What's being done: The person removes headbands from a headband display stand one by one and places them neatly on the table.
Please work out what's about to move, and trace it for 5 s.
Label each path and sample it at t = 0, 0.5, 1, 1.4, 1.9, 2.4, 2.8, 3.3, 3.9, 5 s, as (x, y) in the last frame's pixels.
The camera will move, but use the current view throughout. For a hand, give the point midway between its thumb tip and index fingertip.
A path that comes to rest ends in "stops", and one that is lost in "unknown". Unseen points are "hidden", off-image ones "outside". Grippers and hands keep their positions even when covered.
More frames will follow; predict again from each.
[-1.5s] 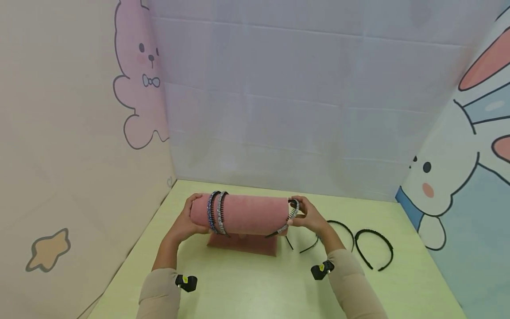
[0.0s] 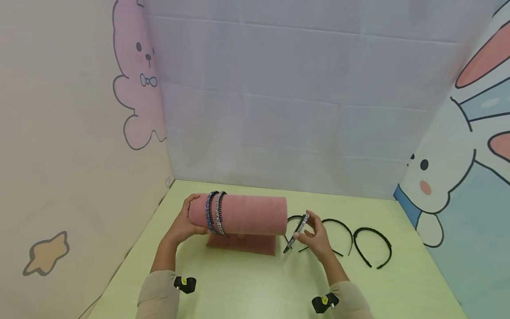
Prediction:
silver rhinestone headband: (297, 231) (299, 238) (299, 248) (299, 256) (298, 268) (296, 273) stops
right hand: (300, 222) (300, 227) (298, 236) (298, 243) (296, 253) (294, 257) (292, 260) (294, 256) (302, 247) (286, 216)

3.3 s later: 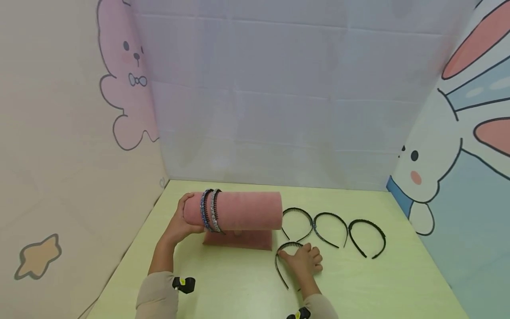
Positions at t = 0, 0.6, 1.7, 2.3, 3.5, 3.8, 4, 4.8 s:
right hand: (291, 251) (299, 242) (282, 211) (268, 198) (233, 196) (226, 197) (221, 197) (211, 202)

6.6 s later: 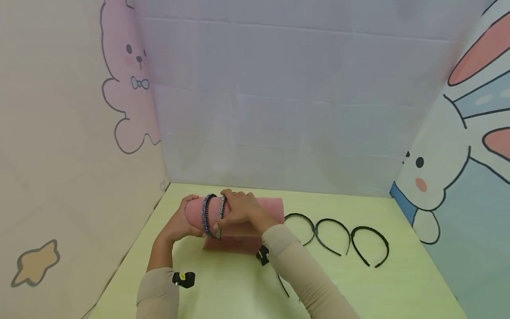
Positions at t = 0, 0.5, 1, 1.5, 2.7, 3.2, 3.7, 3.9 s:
silver rhinestone headband: (222, 216) (227, 216) (233, 216) (236, 215) (243, 215) (246, 215) (249, 215) (252, 214)
right hand: (217, 209) (222, 208) (228, 208) (231, 207) (239, 207) (241, 207) (244, 207) (246, 207)

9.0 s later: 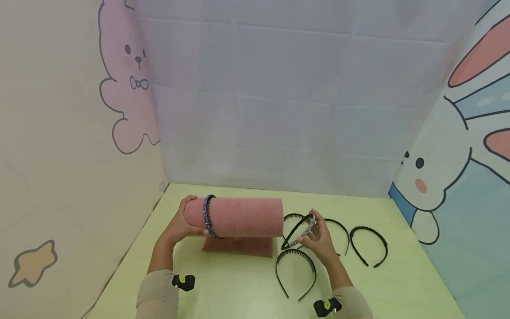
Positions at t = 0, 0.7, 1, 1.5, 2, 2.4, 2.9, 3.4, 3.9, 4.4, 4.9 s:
silver rhinestone headband: (303, 230) (308, 241) (310, 248) (318, 257) (327, 265) (331, 272) (332, 274) (333, 274) stops
right hand: (305, 224) (310, 232) (311, 237) (317, 245) (326, 254) (330, 259) (330, 260) (330, 262) (330, 261) stops

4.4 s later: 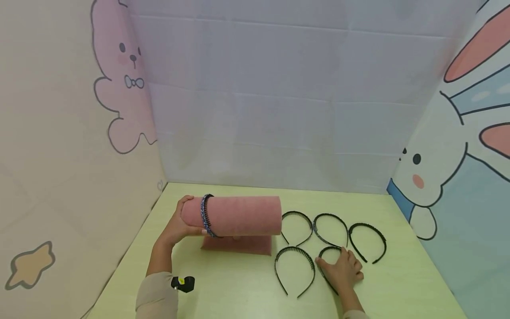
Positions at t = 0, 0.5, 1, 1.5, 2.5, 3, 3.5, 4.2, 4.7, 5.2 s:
right hand: (330, 254) (330, 255) (326, 246) (313, 233) (286, 213) (274, 202) (260, 201) (239, 201) (220, 204) (209, 203)

